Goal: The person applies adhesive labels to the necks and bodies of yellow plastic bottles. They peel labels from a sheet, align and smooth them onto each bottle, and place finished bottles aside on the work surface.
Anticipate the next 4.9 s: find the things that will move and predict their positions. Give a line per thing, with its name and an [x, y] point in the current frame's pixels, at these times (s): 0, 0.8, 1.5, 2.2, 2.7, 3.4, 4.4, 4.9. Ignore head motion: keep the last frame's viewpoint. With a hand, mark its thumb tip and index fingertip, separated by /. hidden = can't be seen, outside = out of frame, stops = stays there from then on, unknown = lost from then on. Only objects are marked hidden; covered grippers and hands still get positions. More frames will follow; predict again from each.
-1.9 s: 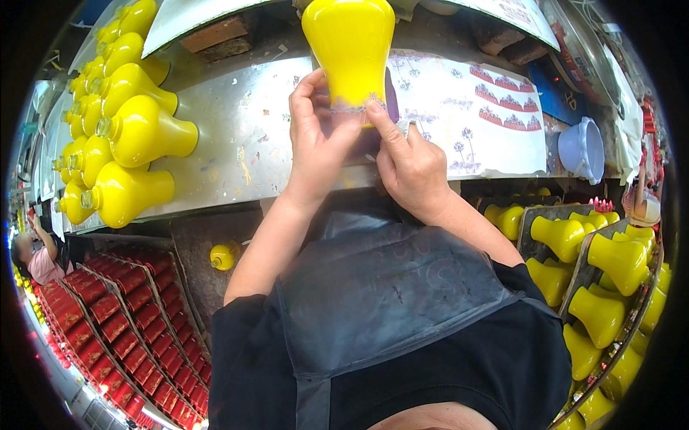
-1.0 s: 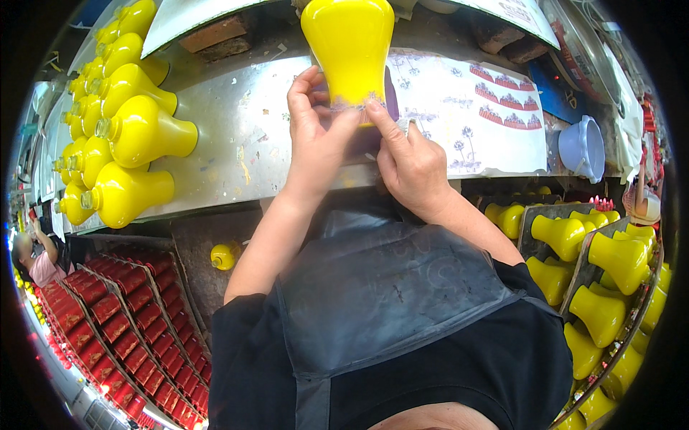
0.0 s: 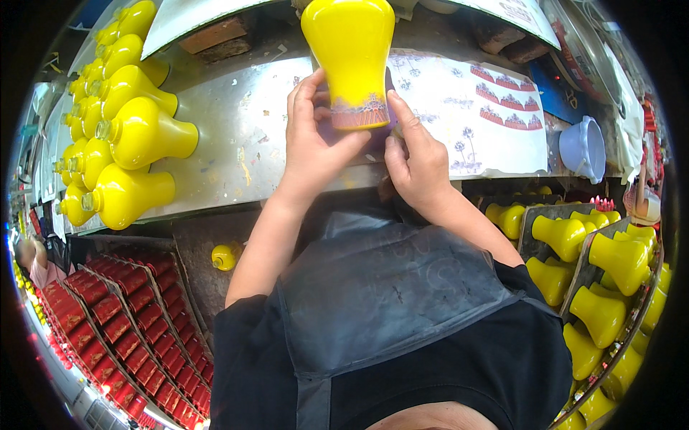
flat brown scraper: hidden [413, 172] [418, 167] [396, 103] [379, 77] [411, 154] [368, 85] [406, 114]
left hand: [364, 129]/[324, 70] [341, 115]/[322, 73] [361, 124]/[319, 72] [366, 124]/[317, 69] [365, 121]/[320, 74] [364, 110]/[317, 61] [368, 124]/[315, 68] [374, 127]/[331, 62]
right hand: [397, 135]/[392, 93] [384, 109]/[381, 83] [395, 93]/[378, 82] [390, 102]/[387, 73] [390, 94]/[381, 66] [384, 107]/[395, 92] [380, 98]/[368, 72] [406, 110]/[414, 91]

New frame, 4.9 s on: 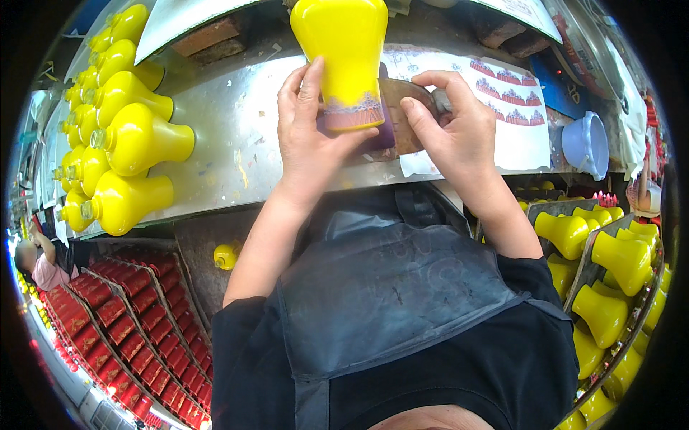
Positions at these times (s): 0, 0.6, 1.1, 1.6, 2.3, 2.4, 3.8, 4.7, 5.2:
flat brown scraper: [404, 113] [396, 132] [396, 160] [400, 160] [399, 161] [399, 161] [403, 166] [394, 90] [353, 75]
left hand: [371, 126]/[325, 60] [364, 127]/[322, 60] [358, 115]/[315, 68] [366, 114]/[313, 68] [368, 119]/[311, 71] [368, 118]/[311, 70] [356, 115]/[311, 71] [359, 122]/[315, 68] [368, 129]/[322, 69]
right hand: [404, 109]/[412, 89] [403, 114]/[405, 101] [371, 114]/[384, 91] [372, 109]/[367, 93] [375, 108]/[368, 86] [374, 109]/[366, 88] [373, 113]/[366, 90] [401, 95]/[394, 76] [368, 103]/[343, 80]

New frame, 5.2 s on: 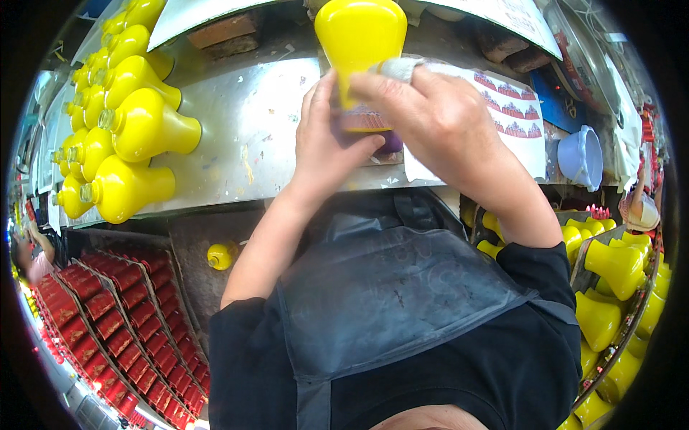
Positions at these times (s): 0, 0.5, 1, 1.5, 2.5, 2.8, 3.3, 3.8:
flat brown scraper: [371, 77] [417, 99] [385, 143] [398, 144] [413, 139] [409, 88] [404, 72] [390, 109]
left hand: [376, 132]/[336, 71] [372, 121]/[354, 67] [365, 119]/[353, 67] [368, 122]/[350, 61] [368, 129]/[349, 61] [370, 119]/[329, 62] [372, 103]/[326, 53] [356, 105]/[329, 65]
right hand: [383, 105]/[363, 82] [415, 110]/[422, 91] [403, 128]/[401, 106] [409, 126]/[405, 108] [422, 119]/[416, 105] [405, 100]/[404, 82] [410, 86]/[407, 65] [409, 136]/[395, 121]

